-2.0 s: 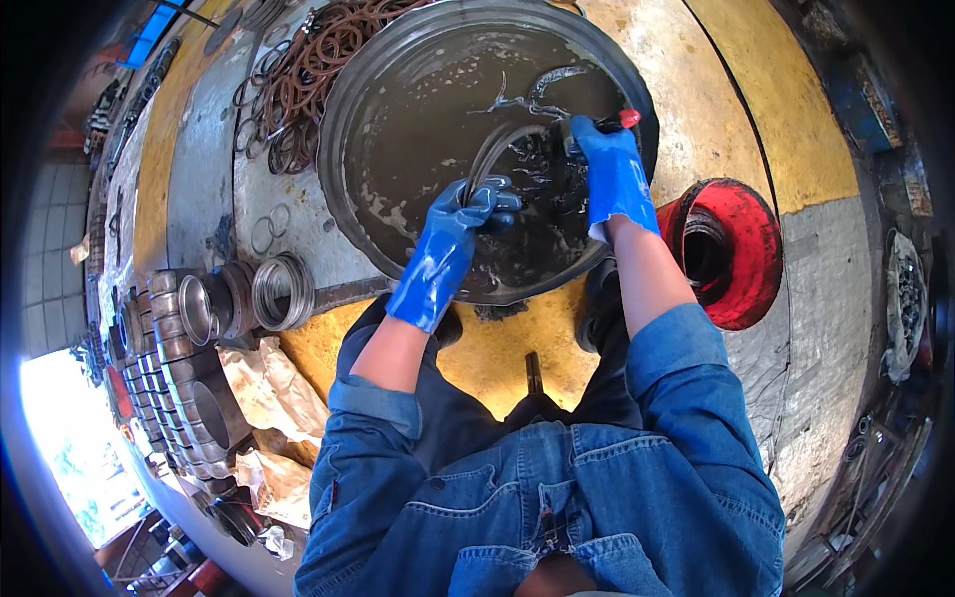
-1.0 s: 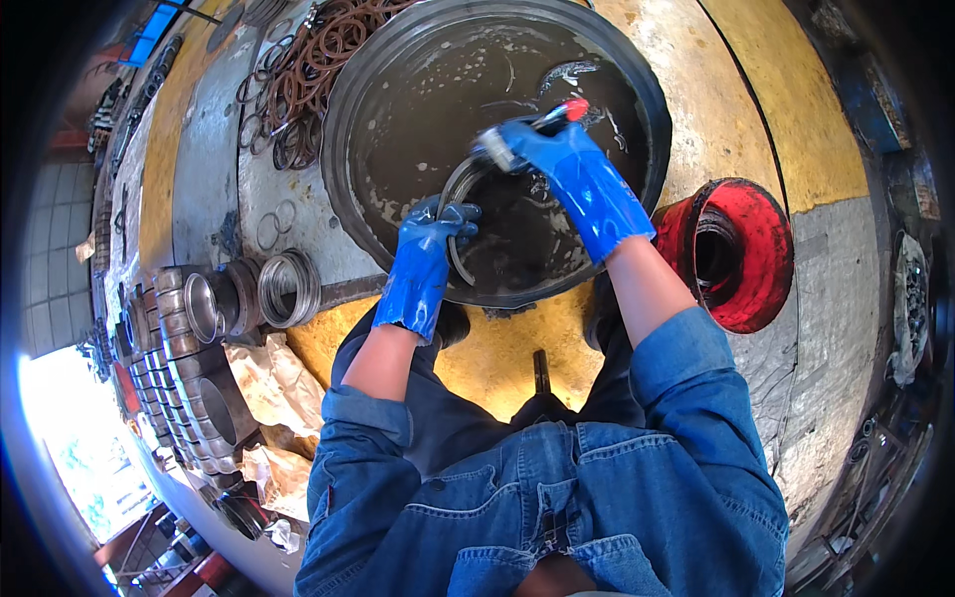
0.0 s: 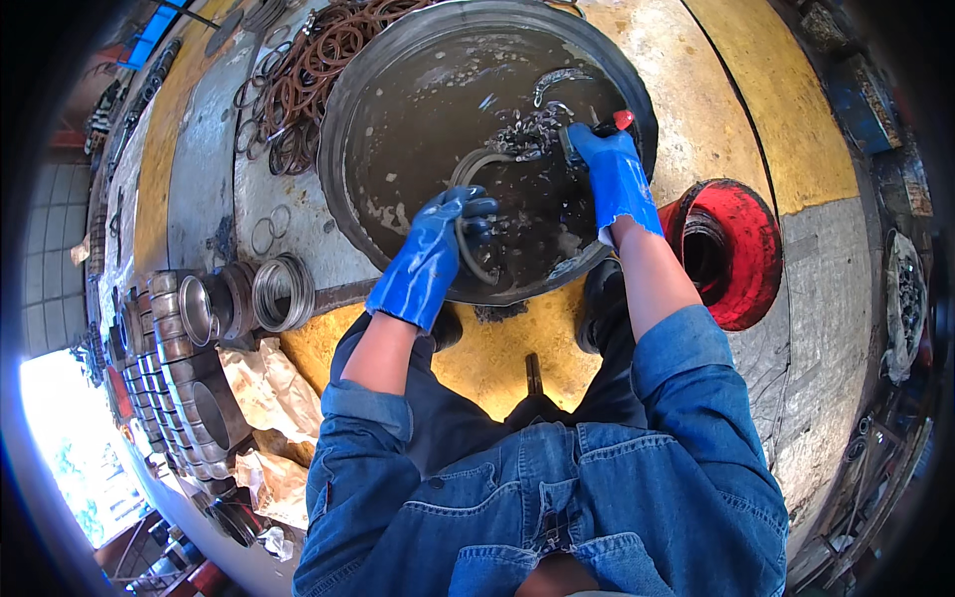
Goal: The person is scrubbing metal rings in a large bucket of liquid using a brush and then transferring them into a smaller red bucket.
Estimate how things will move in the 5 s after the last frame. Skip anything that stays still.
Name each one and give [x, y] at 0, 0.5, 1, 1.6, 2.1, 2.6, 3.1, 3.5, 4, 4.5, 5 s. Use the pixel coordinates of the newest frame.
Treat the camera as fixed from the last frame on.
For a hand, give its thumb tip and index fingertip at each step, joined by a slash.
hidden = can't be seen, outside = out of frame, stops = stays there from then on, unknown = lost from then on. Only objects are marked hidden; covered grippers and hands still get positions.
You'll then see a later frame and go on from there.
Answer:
brush with red-tipped black handle: [598, 130] [525, 140] [526, 140] [614, 132] [500, 145] [508, 142] [597, 132] [546, 130] [524, 133] [550, 142] [609, 131]
bunch of thin silver rings: [495, 213] [480, 221] [480, 221] [519, 181] [469, 226] [473, 225] [511, 169] [486, 221] [475, 223] [482, 219] [511, 173]
left hand: [469, 197]/[481, 197] [453, 211]/[457, 202] [458, 211]/[463, 197] [486, 191]/[498, 190] [451, 214]/[456, 206] [455, 209]/[459, 202] [495, 187]/[504, 182] [444, 199]/[455, 195] [437, 204]/[440, 195] [455, 199]/[462, 194] [487, 194]/[495, 188]
right hand: [572, 115]/[572, 120] [496, 149]/[502, 146] [496, 150]/[500, 149] [596, 135]/[584, 131] [466, 160]/[471, 158] [479, 157]/[484, 155] [580, 127]/[576, 139] [523, 130]/[517, 134] [492, 137]/[491, 136] [528, 152]/[540, 157] [592, 114]/[588, 113]

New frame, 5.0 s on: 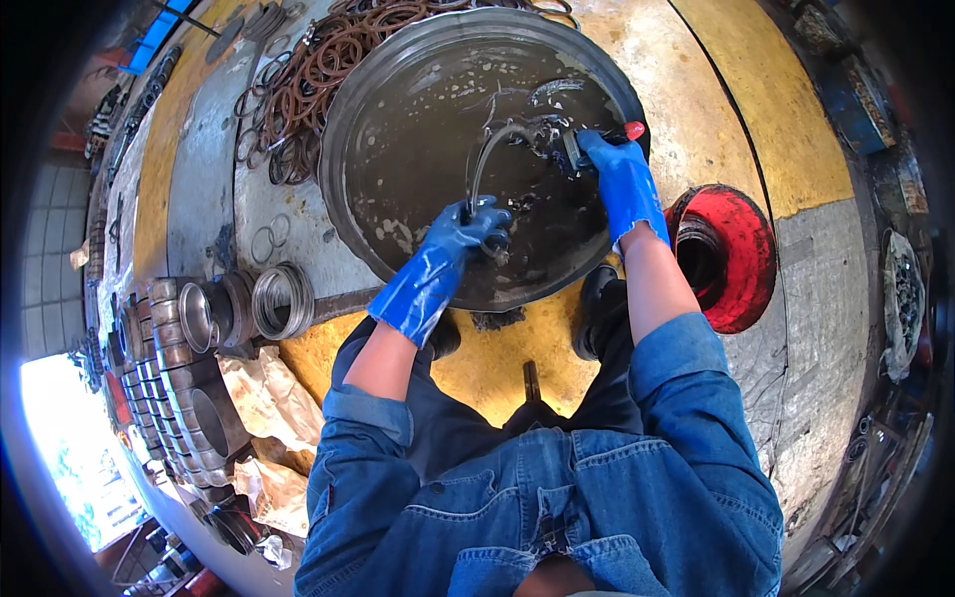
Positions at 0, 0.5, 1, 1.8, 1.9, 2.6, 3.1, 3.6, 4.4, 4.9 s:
brush with red-tipped black handle: [603, 140] [503, 158] [505, 155] [582, 136] [570, 136] [548, 147] [513, 171] [496, 181] [552, 221] [529, 220]
bunch of thin silver rings: [507, 182] [466, 233] [469, 234] [482, 226] [478, 228] [483, 227] [462, 171] [481, 166] [448, 179] [470, 237]
left hand: [484, 203]/[492, 197] [443, 220]/[449, 213] [444, 220]/[450, 213] [454, 207]/[464, 209] [451, 208]/[460, 209] [456, 215]/[470, 210] [432, 168]/[460, 168] [450, 175]/[476, 186] [421, 182]/[456, 188] [456, 227]/[480, 232]
right hand: [586, 124]/[582, 123] [476, 165]/[478, 172] [473, 166]/[475, 173] [556, 131]/[553, 133] [543, 135]/[539, 136] [528, 155]/[543, 159] [497, 159]/[488, 141] [472, 198]/[483, 200] [535, 218]/[539, 205] [525, 220]/[530, 214]

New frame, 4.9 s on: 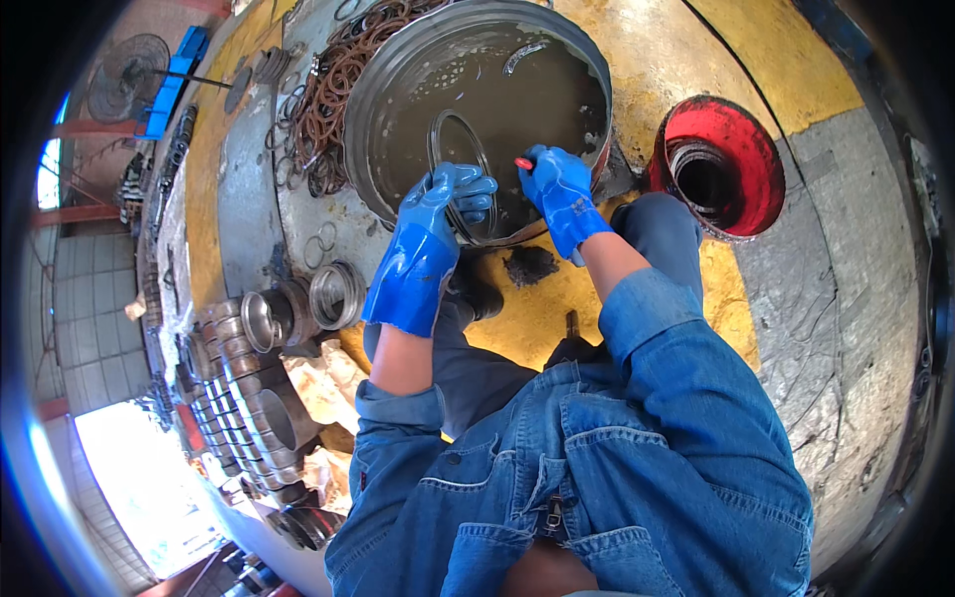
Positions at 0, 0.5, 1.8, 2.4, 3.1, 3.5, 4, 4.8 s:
brush with red-tipped black handle: [530, 166] [522, 167] [526, 169] [543, 164] [589, 160] [591, 165] [579, 170] [546, 175]
bunch of thin silver rings: [463, 175] [465, 175] [417, 123] [314, 149] [313, 325] [324, 304] [332, 297] [334, 294]
left hand: [447, 167]/[473, 171] [438, 168]/[465, 161] [383, 102]/[407, 94] [250, 166]/[269, 144] [329, 308]/[337, 305] [349, 291]/[347, 290] [347, 289]/[346, 292] [330, 297]/[334, 293]
right hand: [525, 166]/[530, 161] [522, 169]/[528, 162] [526, 172]/[532, 167] [536, 163]/[545, 160] [577, 165]/[582, 160] [583, 169]/[586, 161] [575, 172]/[576, 165] [543, 183]/[545, 174]

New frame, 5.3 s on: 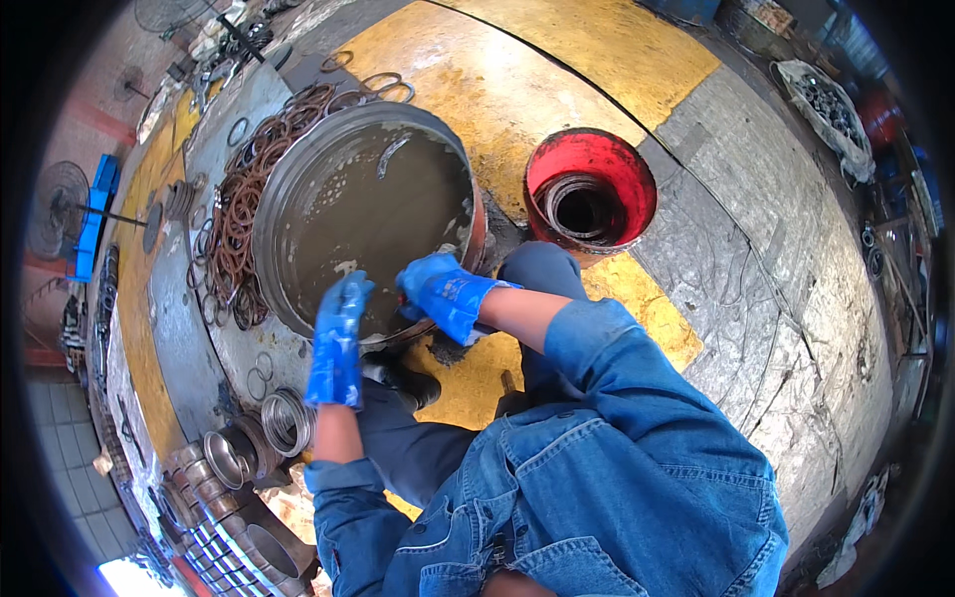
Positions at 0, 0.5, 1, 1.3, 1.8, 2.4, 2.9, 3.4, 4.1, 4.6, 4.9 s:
brush with red-tipped black handle: [404, 297] hidden hidden hidden hidden [408, 324] stops
bunch of dark rusty rings: hidden [572, 226] [572, 226] [570, 219] [624, 184] [434, 145] [393, 192] [424, 180] [364, 187] [355, 202] [378, 210]
large shiny silver ring: hidden hidden hidden hidden hidden [405, 176] [353, 234] [308, 266] hidden hidden hidden
rusty brown ring: hidden hidden hidden hidden hidden hidden hidden hidden hidden [323, 226] [337, 253]
left hand: [349, 289]/[352, 280] [419, 308]/[414, 305] [423, 321]/[412, 318] [420, 326]/[410, 322] [416, 303]/[407, 299] [384, 239]/[403, 233] [344, 270]/[358, 265] [264, 293]/[266, 274] [325, 245]/[324, 227] [336, 249]/[335, 236] [320, 250]/[320, 239]
right hand: [409, 306]/[411, 294] [560, 192]/[577, 206] [527, 219]/[538, 231] [552, 212]/[550, 219] [617, 151]/[609, 157] [411, 99]/[397, 119] [345, 171]/[344, 181] [385, 165]/[382, 173] [323, 179]/[319, 187] [320, 216]/[320, 215] [345, 211]/[339, 209]

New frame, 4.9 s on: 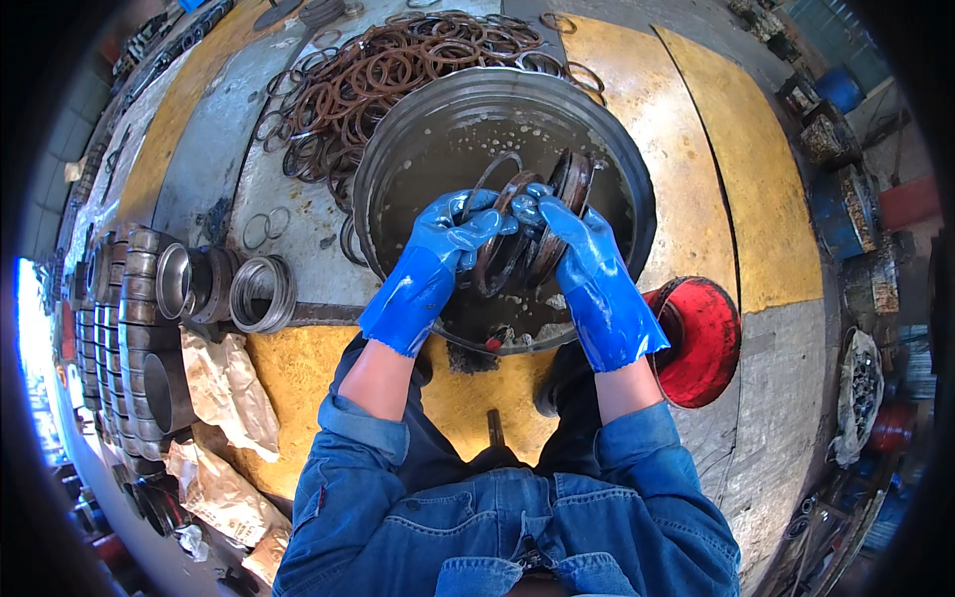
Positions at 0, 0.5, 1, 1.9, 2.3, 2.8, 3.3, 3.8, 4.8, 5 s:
bunch of dark rusty rings: [557, 216] [616, 220] [617, 212] [526, 218] [526, 218] [555, 224] [502, 155] [533, 203] [529, 201] [566, 187]
rusty brown ring: [504, 231] [455, 180] [504, 145] hidden hidden hidden hidden hidden hidden hidden
thin black split ring: hidden hidden hidden [495, 216] [472, 221] [417, 233] [473, 266] [435, 229] [442, 242] [440, 239]
left hand: [494, 214]/[495, 198] [455, 156]/[461, 153] [487, 103]/[497, 100] [480, 203]/[510, 204] [467, 199]/[490, 198] [427, 192]/[439, 181] [466, 188]/[500, 197] [433, 177]/[470, 169] [448, 186]/[466, 187] [444, 183]/[465, 185]
right hand: [552, 205]/[539, 190] [602, 207]/[587, 194] [586, 210]/[571, 199] [518, 266]/[499, 243] [516, 254]/[508, 242] [584, 220]/[564, 214] [617, 97]/[571, 106] [583, 192]/[566, 193] [548, 198]/[546, 183] [584, 184]/[580, 172]

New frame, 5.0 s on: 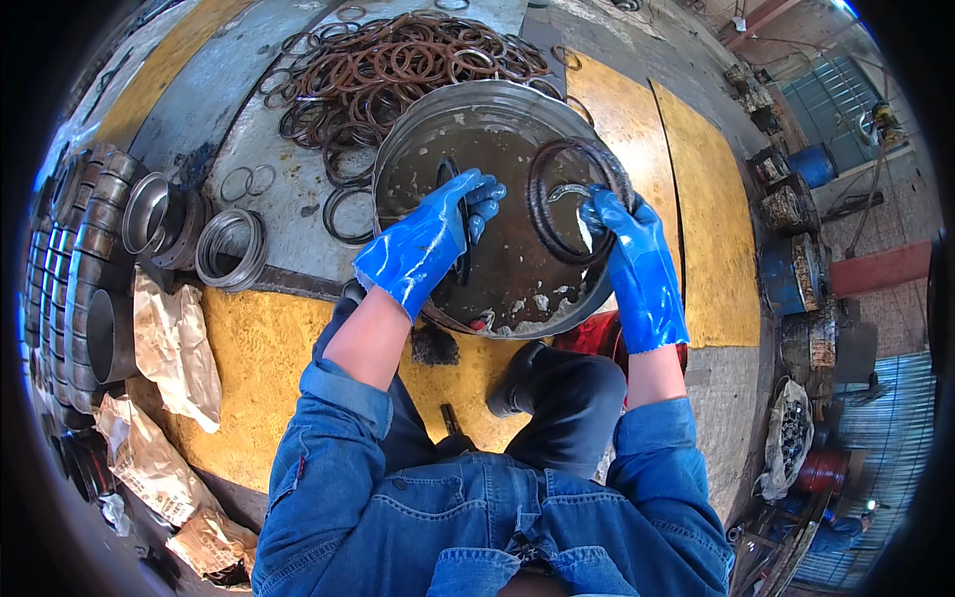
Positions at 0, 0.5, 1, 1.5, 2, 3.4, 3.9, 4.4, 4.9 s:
bunch of dark rusty rings: [579, 200] [489, 226] [486, 226] [456, 190] [433, 171] hidden hidden hidden hidden
thin black split ring: [455, 221] [401, 171] [388, 167] [382, 175] [389, 184] [425, 180] [448, 200] [426, 199] [424, 204]
left hand: [474, 172]/[489, 179] [426, 151]/[442, 149] [403, 159]/[418, 155] [395, 163]/[411, 165] [410, 164]/[425, 169] [442, 176]/[452, 178] [445, 184]/[440, 180] [407, 183]/[411, 179] [403, 188]/[410, 182]
right hand: [599, 201]/[594, 191] [512, 199]/[498, 199] [495, 243]/[505, 245] [467, 212]/[467, 212] [464, 227]/[444, 214] [540, 152]/[527, 133] [667, 271]/[653, 270] [616, 370]/[622, 372] [607, 372]/[610, 372]

